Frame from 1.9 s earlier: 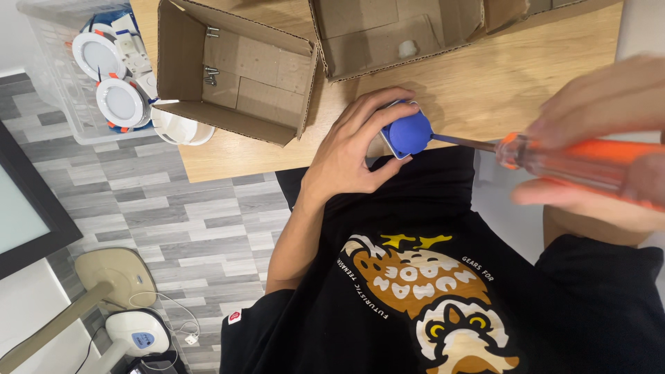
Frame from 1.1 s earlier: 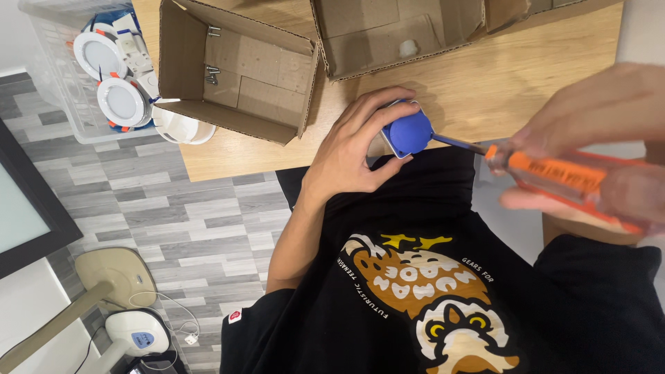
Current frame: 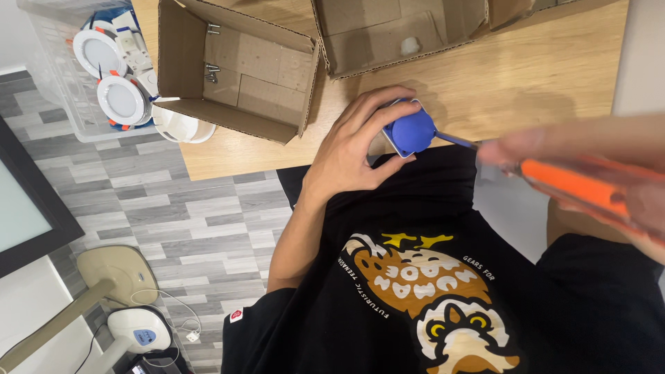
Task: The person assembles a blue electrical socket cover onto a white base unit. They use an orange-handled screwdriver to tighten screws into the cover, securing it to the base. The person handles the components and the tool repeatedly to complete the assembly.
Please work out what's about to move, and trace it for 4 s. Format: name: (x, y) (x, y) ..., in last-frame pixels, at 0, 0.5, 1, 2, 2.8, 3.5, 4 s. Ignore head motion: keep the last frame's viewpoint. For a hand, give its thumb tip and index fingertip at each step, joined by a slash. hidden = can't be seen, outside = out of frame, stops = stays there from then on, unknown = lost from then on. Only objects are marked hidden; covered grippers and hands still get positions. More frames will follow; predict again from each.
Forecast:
white socket unit with blue cover: (410, 131) (412, 134) (412, 128) (413, 133) (412, 133) (395, 139) (388, 144)
orange-handled screwdriver: (545, 175) (545, 167) (549, 134) (262, 42) (262, 45) (469, 39) (524, 111)
small silver screw: (214, 26) (214, 26) (214, 26) (214, 26) (211, 29) (313, 39) (374, 115)
left hand: (416, 153)/(417, 108) (417, 156)/(418, 111) (418, 154)/(417, 108) (416, 155)/(409, 108) (415, 157)/(409, 109) (406, 174)/(387, 107) (352, 155)/(342, 118)
right hand: (528, 179)/(505, 156) (491, 205)/(522, 140) (539, 150)/(521, 114) (277, 58)/(297, 47) (279, 61)/(294, 39) (542, 40)/(514, 48) (608, 122)/(586, 108)

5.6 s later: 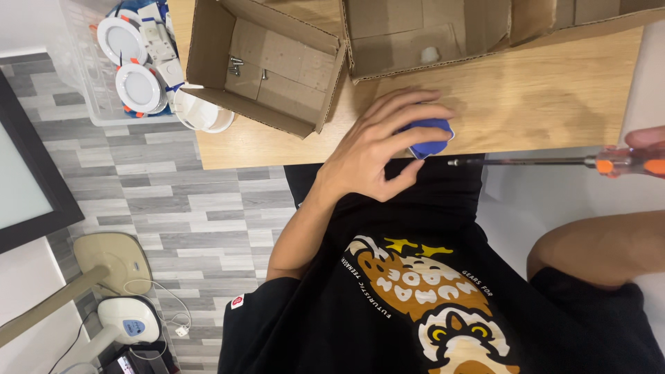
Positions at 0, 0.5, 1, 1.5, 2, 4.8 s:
orange-handled screwdriver: hidden hidden (585, 147) (578, 152) (574, 165) (572, 151)
left hand: (426, 156)/(449, 137) (439, 163)/(450, 122) (446, 169)/(445, 123) (441, 171)/(442, 125) (440, 171)/(440, 125) (442, 167)/(443, 119)

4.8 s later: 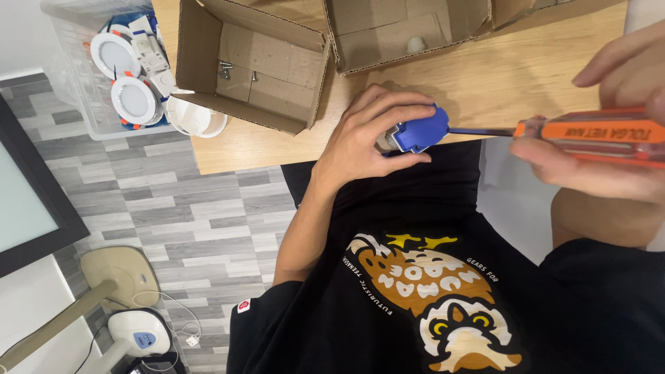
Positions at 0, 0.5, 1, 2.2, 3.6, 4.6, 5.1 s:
white socket unit with blue cover: (419, 130) (422, 130) (420, 130) (421, 130) (446, 129) (414, 124) (422, 131)
orange-handled screwdriver: (561, 134) (567, 146) (563, 145) (580, 159) (412, 84) (501, 97) (538, 164)
small silver screw: (253, 76) (253, 76) (253, 76) (253, 76) (253, 76) (354, 90) (387, 151)
left hand: (435, 159)/(432, 111) (438, 158)/(435, 111) (437, 159)/(435, 112) (438, 165)/(435, 116) (440, 152)/(438, 107) (378, 172)/(386, 138) (380, 165)/(384, 137)
right hand: (510, 137)/(571, 128) (578, 132)/(534, 129) (513, 172)/outside (570, 184)/(636, 138) (461, 102)/(470, 60) (603, 126)/(563, 103) (622, 187)/(605, 160)

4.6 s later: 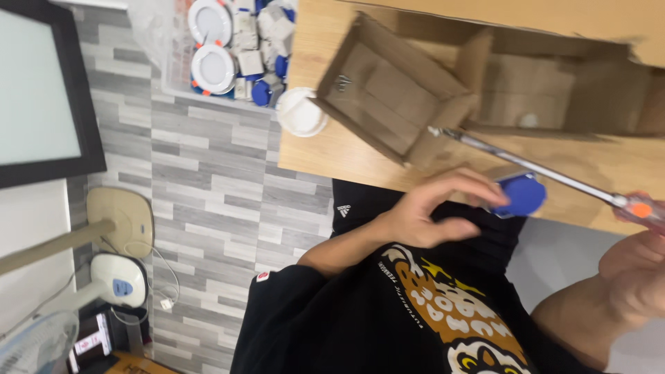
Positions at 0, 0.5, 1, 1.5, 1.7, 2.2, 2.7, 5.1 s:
white socket unit with blue cover: (516, 194) (512, 199) (512, 199) (512, 199) (512, 199) (513, 203) (494, 205) (505, 205)
orange-handled screwdriver: (582, 187) (593, 257) (580, 260) (588, 261) (596, 286) (633, 297) (648, 284) (639, 290)
small silver screw: (434, 131) (442, 195) (437, 203) (446, 216) (458, 222) (490, 236) (507, 223) (516, 214)
left hand: (477, 230)/(496, 202) (468, 219)/(481, 195) (460, 214)/(463, 206) (467, 227)/(472, 223) (486, 261)/(493, 250) (511, 232)/(551, 217) (514, 232)/(535, 199) (515, 234)/(541, 188)
right hand: outside/(643, 213) outside/(661, 276) (663, 305)/(656, 270) outside/(646, 263) outside/(642, 278) outside outside (660, 296)/(621, 264)

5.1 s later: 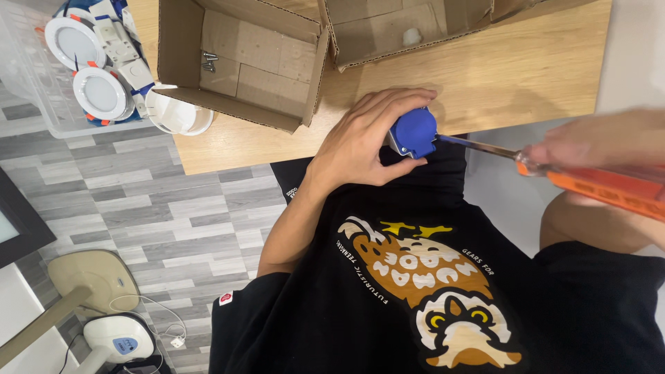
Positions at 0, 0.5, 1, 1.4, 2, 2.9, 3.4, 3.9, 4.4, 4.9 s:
white socket unit with blue cover: (412, 132) (413, 132) (414, 130) (413, 128) (414, 130) (415, 137) (421, 140) (422, 135) (419, 128) (428, 123)
orange-handled screwdriver: (556, 171) (555, 149) (551, 154) (552, 138) (563, 137) (541, 101) (534, 110) (546, 122) (524, 118) (589, 164)
small silver screw: (437, 137) (437, 135) (438, 133) (438, 132) hidden hidden (482, 192) (525, 215) (519, 177) (513, 142)
left hand: (429, 158)/(431, 101) (429, 158)/(430, 101) (430, 158)/(431, 99) (428, 157)/(431, 97) (431, 159)/(432, 100) (434, 167)/(438, 109) (441, 174)/(447, 117) (441, 169)/(443, 108) (441, 160)/(439, 98) (445, 156)/(448, 95)
right hand: (574, 170)/(535, 151) (522, 172)/(595, 144) (547, 192)/(571, 138) (568, 168)/(579, 72) (515, 130)/(552, 123) (463, 131)/(565, 93) (513, 126)/outside (575, 173)/(573, 140) (508, 167)/(556, 98) (536, 204)/(600, 143)

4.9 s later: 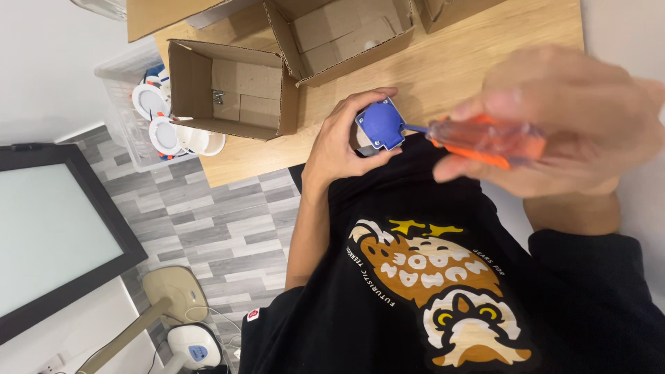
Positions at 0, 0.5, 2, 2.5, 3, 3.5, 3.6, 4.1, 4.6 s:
white socket unit with blue cover: (379, 125) (376, 125) (375, 110) (387, 112) (380, 102) (390, 106) (384, 111) (382, 106) (379, 113)
orange-handled screwdriver: (473, 137) (492, 66) (408, 24) stops
left hand: (403, 152)/(386, 98) (400, 153)/(382, 94) (380, 140)/(357, 93) (383, 139)/(358, 81) (379, 132)/(360, 82) (388, 143)/(354, 74) (383, 145)/(357, 76) (379, 128)/(364, 102) (384, 142)/(365, 89)
right hand: (442, 179)/(464, 117) (556, 69)/(552, 47) (451, 82)/(453, 70) (406, 129)/(400, 76) (397, 134)/(400, 80) (412, 132)/(408, 74) (404, 138)/(401, 81) (406, 133)/(401, 75) (400, 143)/(400, 77)

